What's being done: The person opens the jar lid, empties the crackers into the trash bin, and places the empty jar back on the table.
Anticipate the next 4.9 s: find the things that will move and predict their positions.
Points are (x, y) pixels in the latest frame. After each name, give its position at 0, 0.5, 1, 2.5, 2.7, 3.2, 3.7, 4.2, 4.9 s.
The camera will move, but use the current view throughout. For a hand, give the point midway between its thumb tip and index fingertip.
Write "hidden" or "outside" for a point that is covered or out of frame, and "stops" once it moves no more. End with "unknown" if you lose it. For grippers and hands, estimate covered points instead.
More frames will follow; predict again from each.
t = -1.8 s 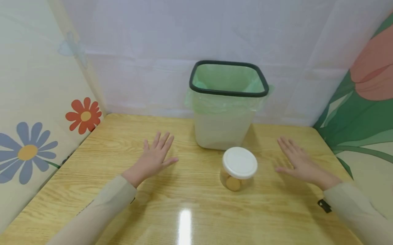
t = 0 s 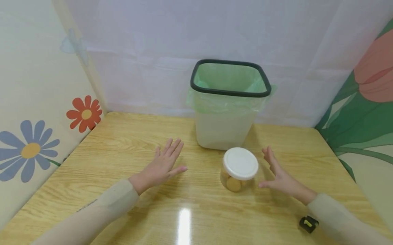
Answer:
left hand: (178, 154) (183, 157) (187, 160) (203, 162) (205, 162) (211, 162) (218, 162) (225, 163) (233, 164)
right hand: (256, 165) (253, 167) (250, 167) (239, 168) (241, 169) (237, 169) (237, 168) (236, 170) (234, 169)

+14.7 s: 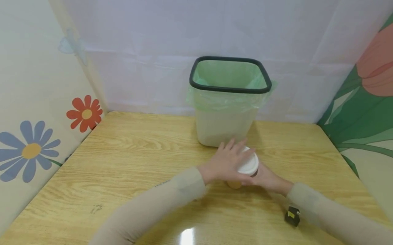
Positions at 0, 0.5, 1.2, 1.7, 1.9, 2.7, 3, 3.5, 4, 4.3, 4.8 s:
white round jar lid: (242, 161) (242, 161) (242, 161) (242, 161) (242, 161) (242, 161) (243, 160) (240, 157) (233, 154) (228, 153) (220, 152)
left hand: (247, 165) (243, 165) (243, 168) (245, 168) (245, 167) (246, 164) (248, 163) (245, 159) (237, 157) (232, 156) (225, 155)

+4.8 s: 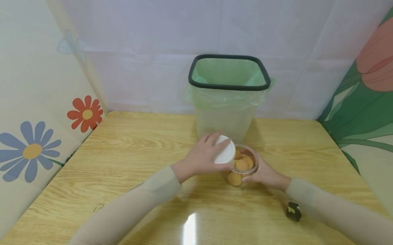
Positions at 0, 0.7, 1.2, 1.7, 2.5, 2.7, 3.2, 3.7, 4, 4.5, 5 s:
white round jar lid: (220, 150) (210, 150) (204, 152) (200, 154) (195, 159) (195, 160) (194, 163) (192, 166) (192, 166) (192, 169) (192, 170)
left hand: (225, 153) (215, 153) (209, 155) (204, 156) (199, 161) (199, 162) (198, 166) (195, 170) (195, 171) (196, 174) (196, 174)

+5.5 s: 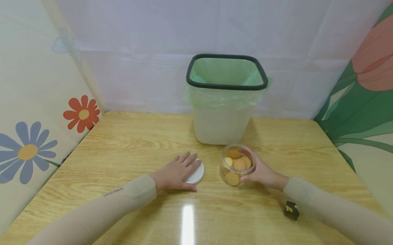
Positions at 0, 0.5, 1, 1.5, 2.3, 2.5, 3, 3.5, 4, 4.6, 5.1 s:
clear jar of crackers: (237, 165) (237, 165) (237, 165) (237, 165) (237, 164) (237, 165) (239, 163) (245, 159) (251, 153) (257, 150) (268, 143)
left hand: (192, 174) (185, 162) (182, 160) (181, 161) (180, 157) (178, 153) (176, 144) (172, 128) (171, 115) (171, 97) (170, 85)

